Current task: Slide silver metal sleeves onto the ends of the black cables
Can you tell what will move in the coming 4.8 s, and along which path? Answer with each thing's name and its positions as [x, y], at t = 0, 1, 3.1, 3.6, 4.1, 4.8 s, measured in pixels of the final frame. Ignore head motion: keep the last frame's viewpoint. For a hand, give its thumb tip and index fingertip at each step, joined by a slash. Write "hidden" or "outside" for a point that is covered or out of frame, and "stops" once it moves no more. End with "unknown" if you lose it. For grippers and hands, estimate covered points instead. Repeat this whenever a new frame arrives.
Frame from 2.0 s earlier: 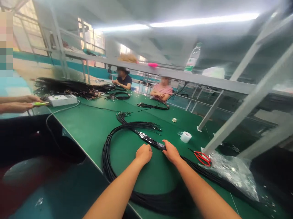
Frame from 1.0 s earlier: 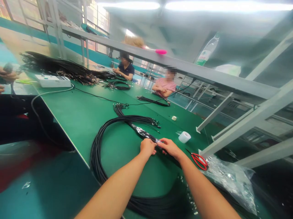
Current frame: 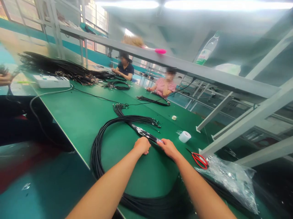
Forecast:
curved bundle of black cables: [97, 169] [97, 169] outside [128, 203] [118, 190] [126, 188]
right hand: [157, 143]/[158, 145] [158, 147]/[158, 146] outside/[198, 195] outside outside/[132, 183] outside

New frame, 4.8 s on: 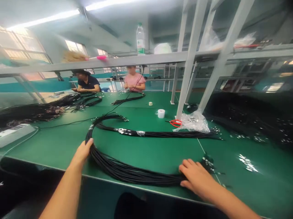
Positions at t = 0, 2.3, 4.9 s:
curved bundle of black cables: [124, 173] hidden [149, 152]
right hand: [184, 181]/[181, 176] [228, 143]/[220, 140] [228, 153]/[229, 151]

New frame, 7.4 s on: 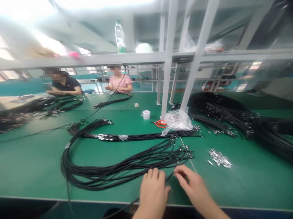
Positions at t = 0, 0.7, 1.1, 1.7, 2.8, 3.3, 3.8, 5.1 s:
curved bundle of black cables: [101, 177] [101, 177] [101, 177] [101, 177] [109, 179] [106, 168] [95, 171] [98, 166]
single black cable: [126, 207] [123, 211] [121, 213] [125, 208] [138, 202] [132, 193] [136, 187] hidden
small handful of silver metal sleeves: [175, 173] [180, 184] [183, 191] [176, 189] [179, 163] [182, 163] [184, 167] [182, 175]

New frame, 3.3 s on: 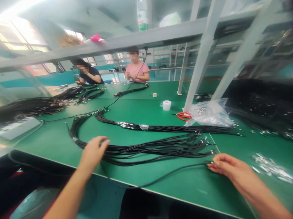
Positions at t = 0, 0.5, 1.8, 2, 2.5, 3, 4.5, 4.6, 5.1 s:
curved bundle of black cables: [128, 154] [120, 156] [124, 153] [130, 152] [130, 148] [129, 143] stops
single black cable: [153, 181] [158, 177] hidden hidden [169, 188] [138, 181] [192, 174] [191, 174] [170, 185]
small handful of silver metal sleeves: [212, 162] [216, 168] [215, 177] [216, 178] [211, 171] [226, 166] [207, 165] [208, 165] [211, 165]
left hand: [111, 140]/[109, 140] [163, 154]/[162, 150] [208, 170]/[216, 161] [200, 175]/[209, 156] [185, 157]/[190, 147] [174, 182]/[176, 178] [181, 124]/[179, 120] [182, 121]/[180, 118] [165, 146]/[165, 148]
right hand: [211, 159]/[213, 161] [218, 166]/[217, 166] [215, 175]/[217, 179] [217, 175]/[218, 178] [210, 166]/[212, 170] [228, 164]/[226, 165] [207, 161]/[207, 165] [208, 161]/[207, 167] [211, 162]/[211, 165]

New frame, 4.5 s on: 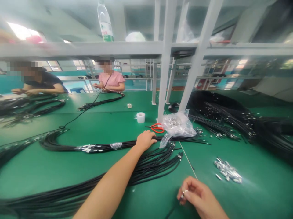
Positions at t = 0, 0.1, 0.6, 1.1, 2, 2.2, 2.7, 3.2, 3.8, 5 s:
single black cable: [169, 214] [169, 213] outside [176, 209] outside outside [140, 212] outside outside outside
small handful of silver metal sleeves: [184, 194] [185, 193] [187, 193] [187, 202] [195, 188] [199, 181] [197, 180] [193, 189] [192, 191] [213, 173]
left hand: [156, 140]/[155, 136] [157, 137]/[156, 133] [137, 178]/[138, 181] [164, 203]/[167, 190] [181, 193]/[184, 192] [187, 188]/[184, 181] [184, 187]/[189, 184] [187, 191]/[193, 192] [194, 197]/[197, 197] [188, 189]/[195, 192]
right hand: [183, 189]/[184, 193] [184, 190]/[185, 195] [187, 189]/[187, 192] [189, 197]/[191, 199] [196, 187]/[196, 186] [200, 179]/[200, 178] [198, 178]/[198, 176] [194, 188]/[194, 189] [199, 187]/[197, 182] [216, 176]/[211, 172]

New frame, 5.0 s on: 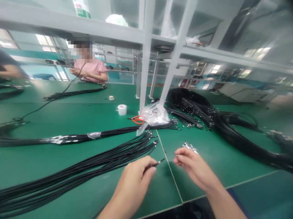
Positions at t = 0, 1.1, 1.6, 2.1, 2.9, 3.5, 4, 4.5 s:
single black cable: [102, 211] [109, 202] [106, 203] [102, 211] [115, 207] outside [110, 210] outside
small handful of silver metal sleeves: [177, 155] [169, 167] [164, 170] [160, 172] [133, 187] [133, 201] [96, 218] outside
left hand: [154, 168]/[160, 170] [155, 173]/[162, 173] [153, 174]/[159, 177] [154, 174]/[160, 173] [162, 180]/[159, 179] [151, 204]/[146, 193] outside/[104, 214] [58, 218]/[64, 212]
right hand: [178, 157]/[176, 155] [171, 165]/[175, 163] [167, 168]/[168, 166] [160, 166]/[163, 163] [161, 165]/[165, 176] [166, 169]/[170, 179] [172, 169]/[175, 179] unknown

